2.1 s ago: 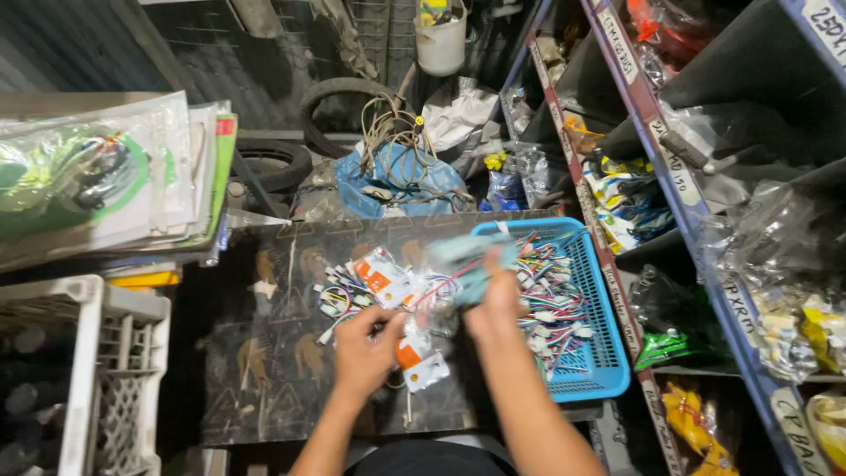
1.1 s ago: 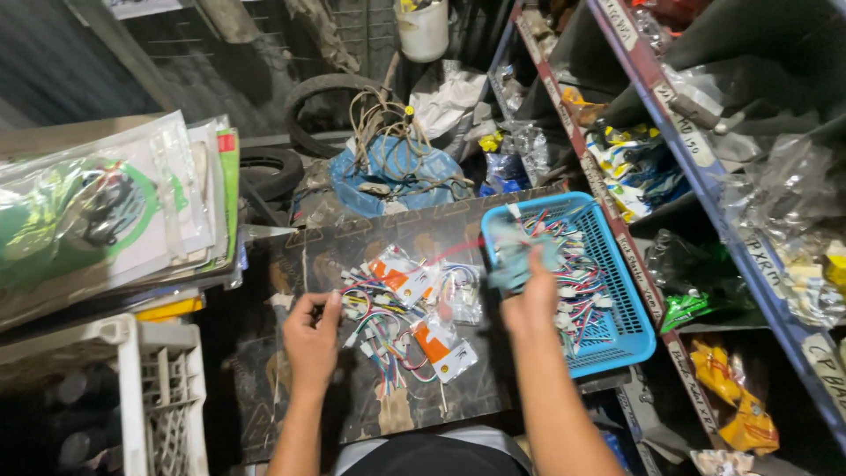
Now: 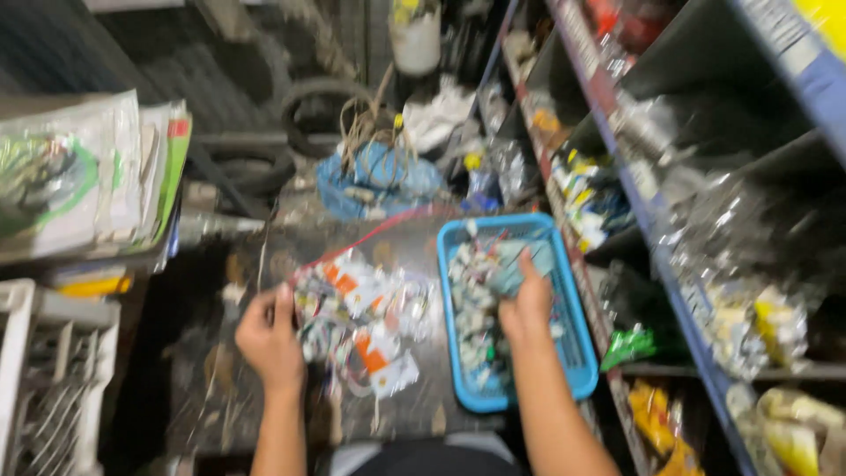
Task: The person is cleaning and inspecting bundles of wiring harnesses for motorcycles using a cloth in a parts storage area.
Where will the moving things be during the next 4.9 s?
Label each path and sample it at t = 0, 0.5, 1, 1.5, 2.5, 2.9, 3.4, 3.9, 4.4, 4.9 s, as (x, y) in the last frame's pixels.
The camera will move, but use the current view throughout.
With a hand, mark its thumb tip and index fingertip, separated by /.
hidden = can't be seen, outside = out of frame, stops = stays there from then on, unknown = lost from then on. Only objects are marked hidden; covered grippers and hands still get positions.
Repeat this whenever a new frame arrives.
light teal cloth: (521, 268) (431, 259) (411, 284) (378, 302) (529, 322) (571, 305) (445, 296) (354, 359) (357, 341) (387, 296)
long red wire harness: (360, 242) (386, 267) (353, 255) (329, 324) (493, 313) (521, 320) hidden hidden hidden hidden
yellow-striped harness with white plugs: hidden hidden hidden hidden hidden hidden hidden hidden (332, 341) (406, 311)
left hand: (288, 293)/(291, 297) (334, 298)/(340, 297) (272, 305)/(281, 303) (280, 329)/(292, 323) (460, 309)/(467, 300) (508, 328)/(513, 317) (420, 325)/(424, 315) (345, 351)/(341, 345) (350, 345)/(343, 333) (382, 350)/(382, 337)
right hand: (527, 245)/(521, 249) (415, 279)/(425, 262) (405, 274)/(405, 279) (367, 307)/(370, 299) (537, 320)/(535, 317) (568, 297)/(582, 291) (447, 289)/(448, 277) (345, 356)/(348, 350) (350, 329)/(353, 329) (380, 277)/(377, 279)

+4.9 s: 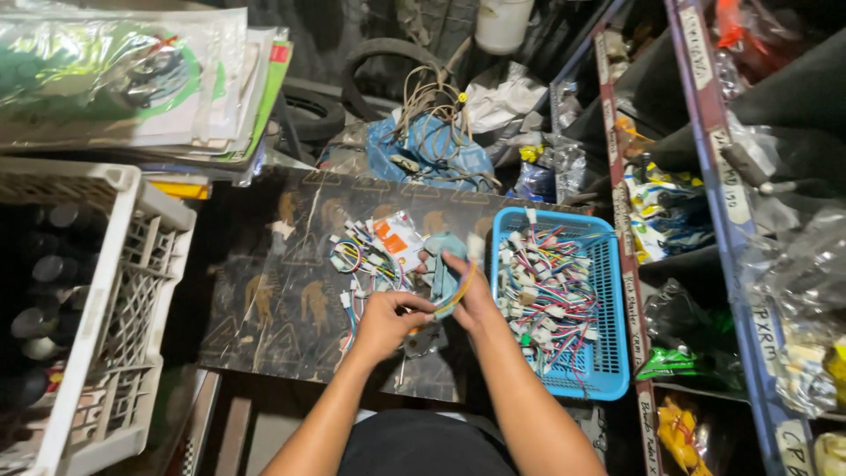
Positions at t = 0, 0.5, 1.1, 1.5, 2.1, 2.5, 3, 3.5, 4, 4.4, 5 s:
light teal cloth: (444, 268) (460, 260) (443, 255) (433, 244) (434, 252) (439, 252) (451, 257) (469, 251) (484, 266) (543, 321) (577, 300)
yellow-striped harness with white plugs: (460, 287) (464, 264) (425, 251) (412, 241) (412, 234) (411, 228) (427, 227) (437, 236) (483, 256) (534, 295) (547, 309)
left hand: (428, 321)/(431, 308) (440, 304)/(438, 290) (424, 238)/(421, 228) (410, 226)/(413, 219) (414, 219)/(417, 211) (422, 231)/(409, 216) (434, 230)/(431, 232) (442, 239)/(438, 230) (468, 268)/(473, 274) (509, 297)/(507, 305) (542, 322)/(539, 309)
right hand: (442, 249)/(436, 250) (475, 243)/(464, 247) (462, 242)/(445, 253) (424, 255)/(433, 260) (430, 250)/(428, 260) (432, 256)/(429, 263) (441, 262)/(440, 270) (483, 236)/(472, 226) (517, 230)/(498, 237) (579, 277)/(578, 281) (569, 312)/(577, 288)

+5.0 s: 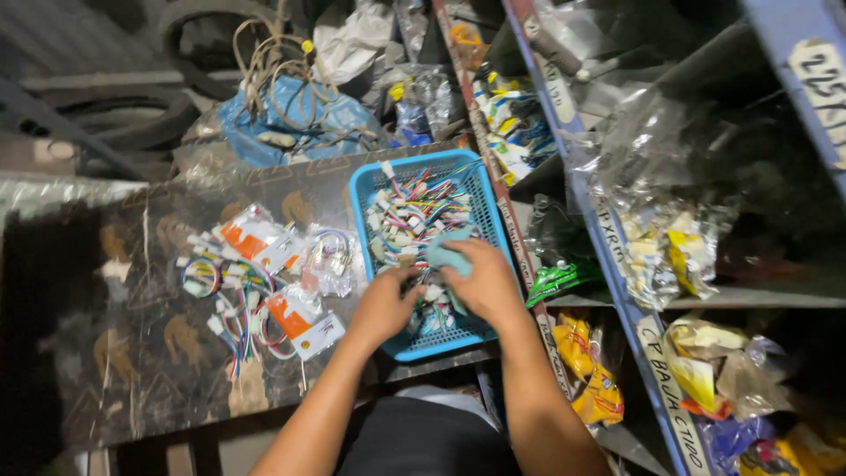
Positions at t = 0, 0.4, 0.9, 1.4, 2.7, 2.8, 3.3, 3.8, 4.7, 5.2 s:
light teal cloth: (448, 258) (374, 294) (282, 355) (278, 338) (290, 291) (280, 282) (279, 284) (248, 275) (259, 292) (275, 257)
red, white and blue harness with white plug: hidden hidden hidden (264, 304) (257, 284) (267, 256) (260, 238) (193, 238) (164, 231) (254, 222)
left hand: (421, 290)/(419, 277) (351, 304)/(348, 294) (272, 330)/(273, 326) (268, 316)/(276, 312) (248, 281)/(243, 283) (268, 260)/(261, 253) (259, 240)/(262, 230) (141, 214)/(175, 207) (96, 209)/(116, 193) (249, 227)/(245, 209)
right hand: (442, 272)/(445, 246) (368, 278)/(367, 270) (274, 329)/(266, 295) (272, 315)/(271, 294) (289, 273)/(291, 244) (275, 269)/(264, 242) (259, 255)/(251, 259) (237, 277)/(258, 295) (252, 257)/(246, 260) (276, 246)/(262, 205)

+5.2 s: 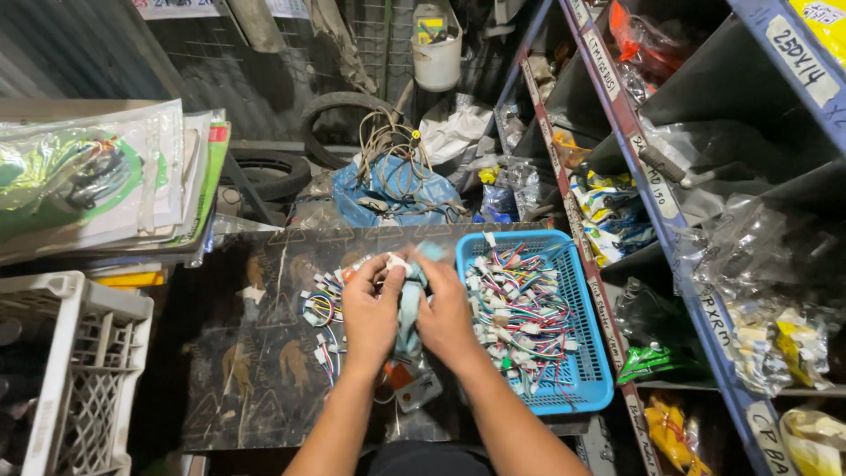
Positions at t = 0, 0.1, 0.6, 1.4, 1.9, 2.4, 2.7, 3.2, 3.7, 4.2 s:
light teal cloth: (412, 297) (413, 320) (441, 318) (389, 329) (386, 317) (378, 298) (403, 293) (419, 292) (419, 288) (433, 285)
red, white and blue harness with white plug: (402, 267) (413, 274) (440, 273) (404, 270) (387, 271) (358, 264) (370, 281) (399, 261) (423, 267) (430, 268)
left hand: (400, 270)/(396, 256) (410, 273)/(407, 258) (431, 277)/(423, 262) (407, 300)/(400, 317) (370, 288)/(377, 278) (358, 263)/(359, 251) (376, 290)/(381, 272) (382, 281)/(390, 274) (400, 295)/(403, 285) (410, 295)/(413, 285)
right hand: (414, 289)/(410, 254) (414, 289)/(409, 295) (447, 297)/(445, 292) (402, 294)/(393, 285) (402, 291)/(394, 277) (391, 284)/(386, 277) (411, 281)/(409, 272) (438, 263)/(438, 249) (416, 257)/(418, 275) (443, 247)/(444, 264)

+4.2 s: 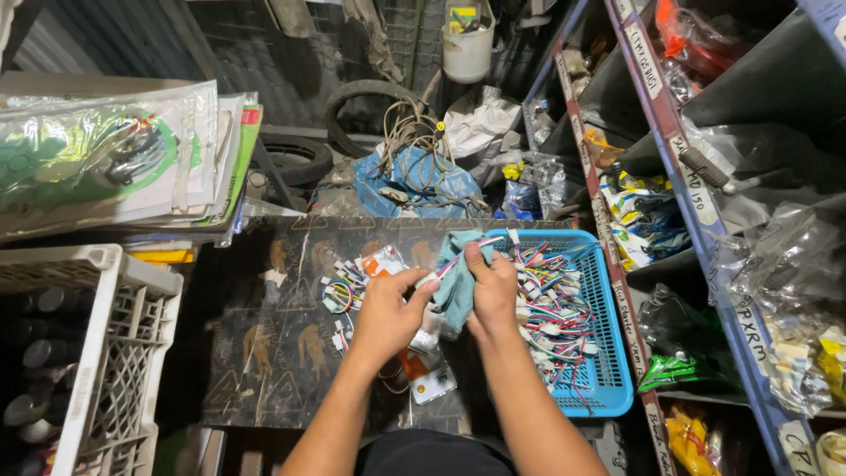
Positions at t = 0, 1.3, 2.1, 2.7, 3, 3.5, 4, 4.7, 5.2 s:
light teal cloth: (456, 278) (505, 268) (462, 287) (495, 270) (465, 307) (505, 287) (453, 330) (461, 303) (446, 341)
red, white and blue harness with white plug: (455, 260) (420, 276) (456, 278) (477, 279) (475, 262) (494, 295) (464, 276) (451, 297) (463, 290)
left hand: (434, 286)/(436, 277) (402, 291)/(408, 301) (439, 306)/(439, 302) (459, 308)/(457, 306) (459, 296)/(463, 296) (484, 322)/(479, 318) (453, 316)/(413, 285) (444, 337)/(429, 312) (445, 299)/(443, 288)
right hand: (469, 240)/(469, 258) (529, 234)/(521, 233) (476, 257)/(474, 264) (510, 250)/(508, 247) (490, 287)/(465, 281) (515, 254)/(517, 264) (456, 307)/(445, 302) (475, 272)/(471, 279) (451, 299)/(436, 297)

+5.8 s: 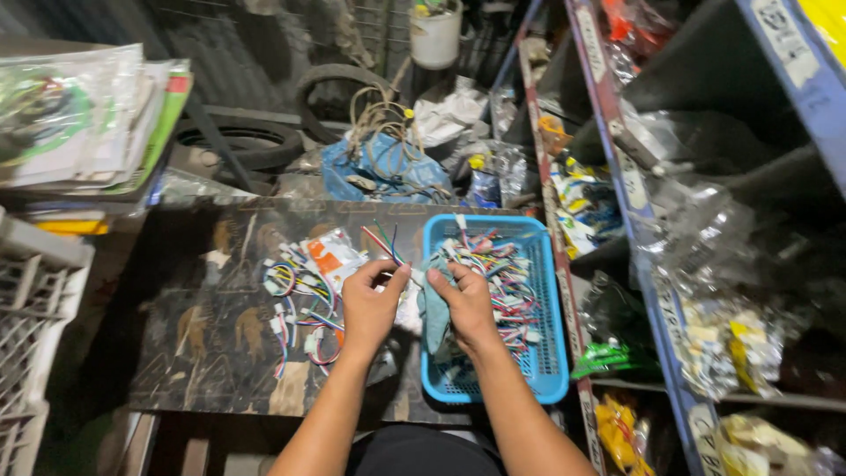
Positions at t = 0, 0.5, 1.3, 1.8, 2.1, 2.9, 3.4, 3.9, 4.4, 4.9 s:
light teal cloth: (435, 304) (526, 298) (349, 317) (326, 365) (321, 370) (320, 353) (346, 281) (363, 272) (385, 277) (336, 292)
red, white and blue harness with white plug: (389, 249) (490, 298) hidden hidden hidden hidden hidden hidden hidden hidden
short multicolored harness with white plugs: (282, 340) (282, 340) (282, 340) (287, 326) (294, 333) (301, 319) (287, 280) (332, 279) (335, 271) (298, 280)
left hand: (404, 272)/(403, 270) (482, 311)/(478, 300) (319, 352)/(316, 348) (304, 341)/(292, 331) (301, 331)/(294, 327) (318, 328)/(313, 323) (299, 288)/(286, 274) (347, 281)/(346, 268) (342, 266)/(338, 255) (324, 279)/(323, 265)
right hand: (432, 273)/(433, 271) (544, 277)/(544, 269) (346, 331)/(346, 310) (310, 352)/(315, 332) (303, 357)/(309, 333) (302, 338)/(307, 320) (344, 260)/(347, 249) (349, 287)/(360, 291) (375, 269)/(400, 211) (333, 294)/(326, 269)

